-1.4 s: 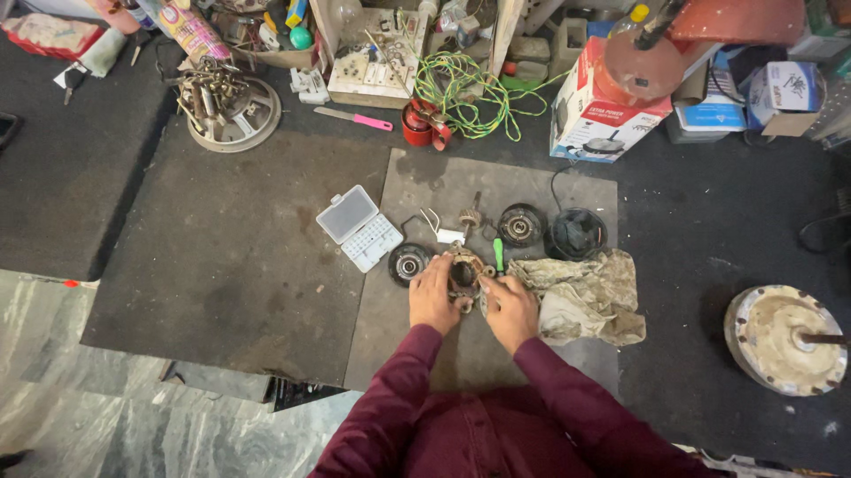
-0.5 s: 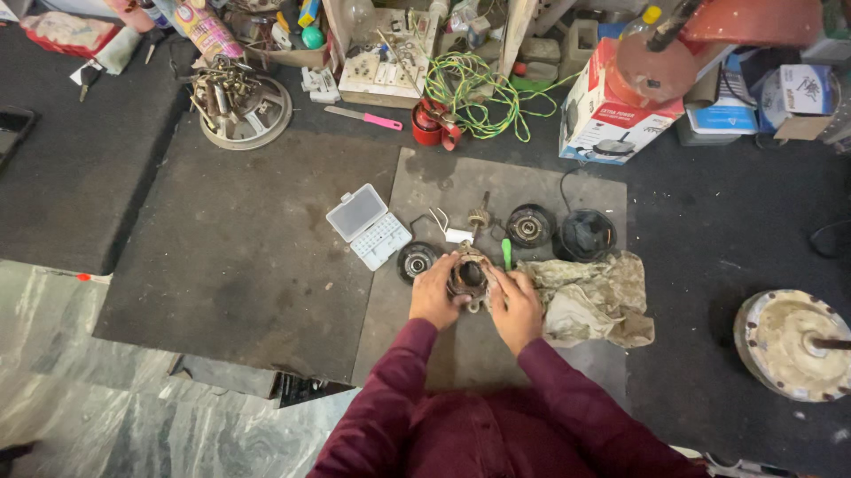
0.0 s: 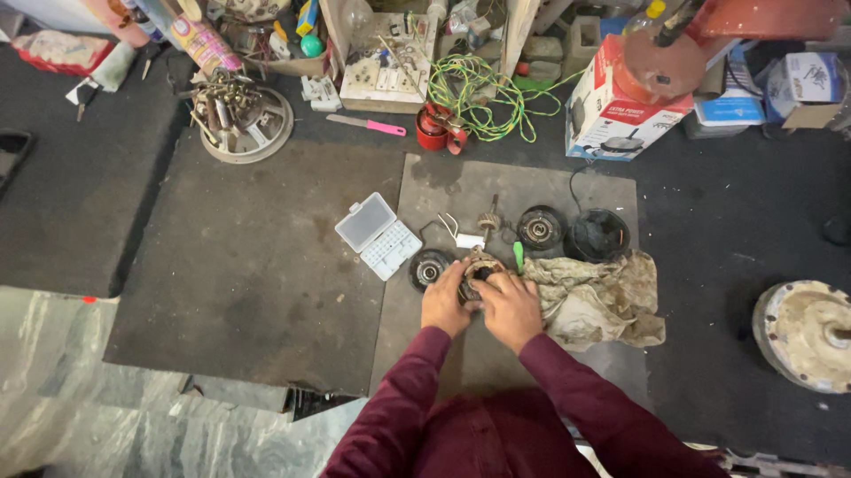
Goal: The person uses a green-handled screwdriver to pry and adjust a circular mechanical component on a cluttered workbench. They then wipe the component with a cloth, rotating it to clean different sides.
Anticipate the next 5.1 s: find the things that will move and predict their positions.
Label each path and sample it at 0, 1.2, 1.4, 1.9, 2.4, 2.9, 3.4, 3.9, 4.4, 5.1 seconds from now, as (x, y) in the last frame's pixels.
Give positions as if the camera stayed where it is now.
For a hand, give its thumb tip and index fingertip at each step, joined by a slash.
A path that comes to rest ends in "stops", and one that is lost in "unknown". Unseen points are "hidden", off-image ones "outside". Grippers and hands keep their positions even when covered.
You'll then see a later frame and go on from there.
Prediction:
left hand: (482, 307)/(465, 259) (488, 318)/(483, 270) (495, 318)/(488, 273) (505, 294)/(483, 260) (499, 308)/(479, 276) (497, 311)/(481, 267) (494, 312)/(475, 250) stops
right hand: (485, 301)/(473, 283) (493, 285)/(496, 277) (497, 285)/(498, 275) (509, 275)/(508, 263) (501, 287)/(500, 275) (490, 291)/(492, 285) (479, 284)/(481, 279) (494, 292)/(496, 287) (490, 291)/(493, 287) (496, 297)/(500, 293)

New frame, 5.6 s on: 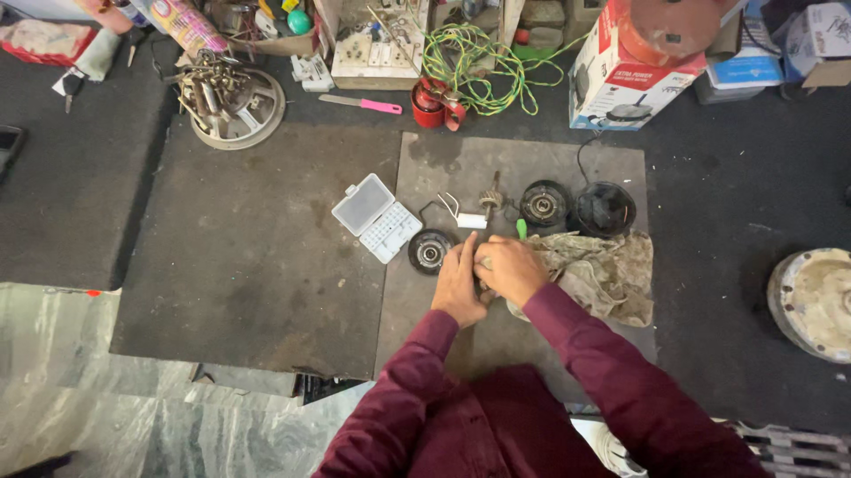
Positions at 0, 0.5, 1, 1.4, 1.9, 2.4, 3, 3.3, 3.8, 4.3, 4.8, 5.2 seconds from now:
round metal motor stator: (481, 275) (488, 271) (487, 270) (489, 271) (493, 273) (511, 280) (515, 289) (519, 298) (507, 306) (510, 303) stops
left hand: (493, 296)/(471, 232) (495, 296)/(475, 233) (495, 293)/(471, 231) (493, 294)/(464, 234) (491, 295)/(466, 239) (516, 302)/(502, 236) (522, 318)/(510, 246) (515, 325)/(516, 255) (500, 335)/(505, 270) (504, 329)/(503, 270) stops
right hand: (475, 267)/(479, 260) (506, 281)/(511, 275) (503, 280)/(505, 272) (512, 284)/(513, 275) (515, 276)/(518, 267) (519, 285)/(523, 275) (527, 286)/(530, 278) (528, 273)/(533, 267) (509, 316)/(514, 308) (516, 286)/(522, 283) (520, 280)/(523, 275) (516, 289)/(524, 283)

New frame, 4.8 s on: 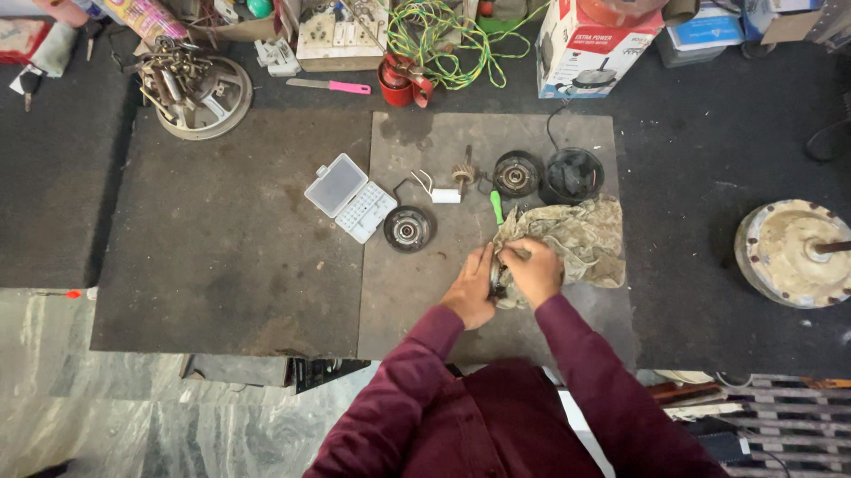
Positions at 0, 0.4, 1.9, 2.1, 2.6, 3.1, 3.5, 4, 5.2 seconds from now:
left hand: (492, 302)/(486, 243) (491, 300)/(489, 244) (481, 298)/(488, 243) (484, 298)/(484, 244) (487, 299)/(490, 244) (493, 268)/(494, 247) (484, 269)/(492, 243) (490, 277)/(486, 242) (488, 279)/(493, 232)
right hand: (502, 251)/(505, 247) (498, 259)/(505, 253) (495, 265)/(500, 261) (487, 285)/(491, 281) (501, 267)/(504, 266) (550, 251)/(541, 248) (508, 257)/(509, 250) (483, 268)/(497, 254) (486, 261)/(501, 243)

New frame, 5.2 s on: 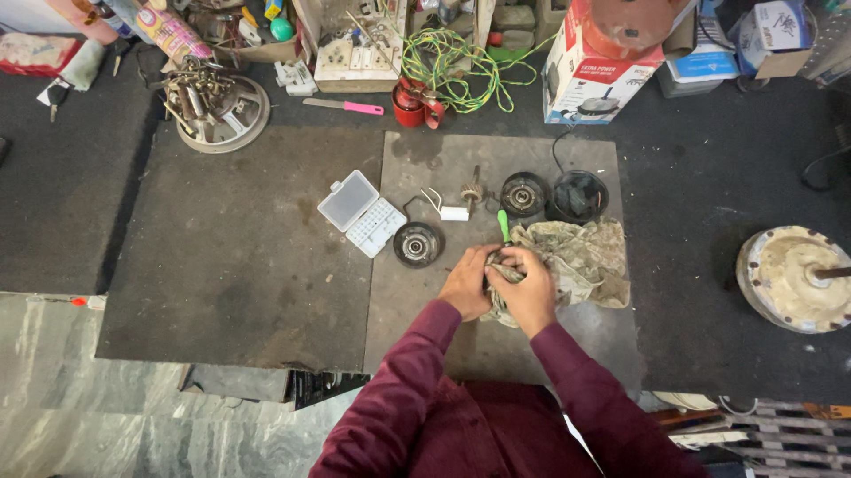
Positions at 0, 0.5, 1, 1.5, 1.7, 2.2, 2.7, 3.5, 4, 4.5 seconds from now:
right hand: (490, 271)/(504, 254) (498, 260)/(505, 254) (498, 265)/(505, 257) (500, 262)/(507, 256) (496, 268)/(501, 263) (496, 268)/(501, 261) (501, 265)/(504, 259) (496, 270)/(501, 261) (500, 262)/(512, 255) (506, 262)/(514, 256)

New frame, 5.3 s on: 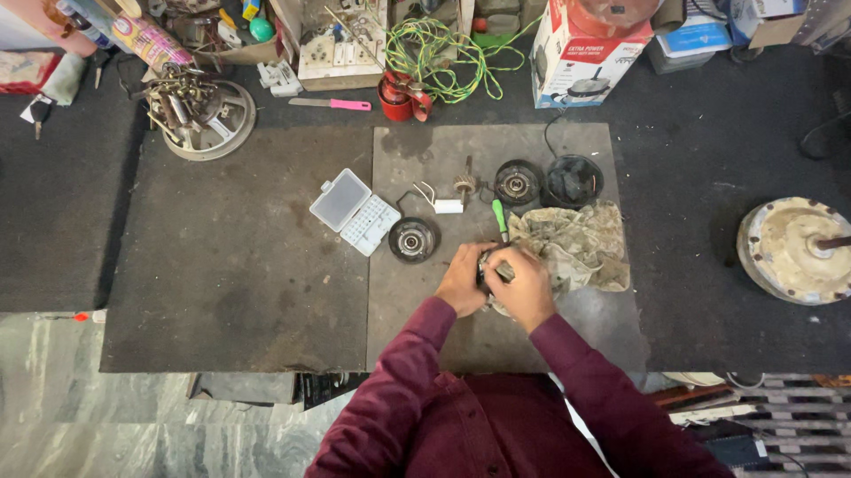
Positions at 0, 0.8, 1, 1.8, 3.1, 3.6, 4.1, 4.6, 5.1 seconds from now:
right hand: (488, 266)/(496, 262) (501, 254)/(512, 250) (502, 258)/(508, 252) (501, 255)/(508, 245) (492, 261)/(498, 256) (502, 253)/(507, 250) (503, 250)/(508, 249) (501, 266)/(504, 259) (511, 259)/(513, 254)

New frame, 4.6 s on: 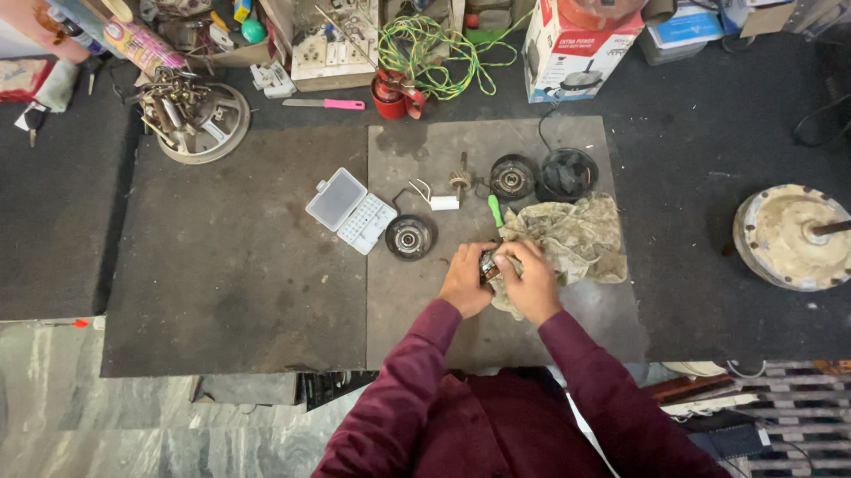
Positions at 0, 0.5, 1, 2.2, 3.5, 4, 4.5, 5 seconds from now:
round metal motor stator: (489, 267) (493, 265) (493, 263) (486, 264) (492, 256) (490, 256) (496, 252) (488, 242)
left hand: (486, 284)/(492, 245) (491, 281)/(492, 245) (491, 282)/(491, 245) (485, 278)/(487, 242) (492, 273)/(490, 234) (490, 272)/(489, 234) (498, 265)/(500, 229) (494, 266)/(491, 219)
right hand: (500, 260)/(503, 253) (510, 253)/(512, 248) (511, 251)/(512, 247) (494, 256)/(497, 252) (502, 234)/(507, 230) (499, 237)/(502, 231) (512, 237)/(511, 233) (516, 230)/(517, 225)

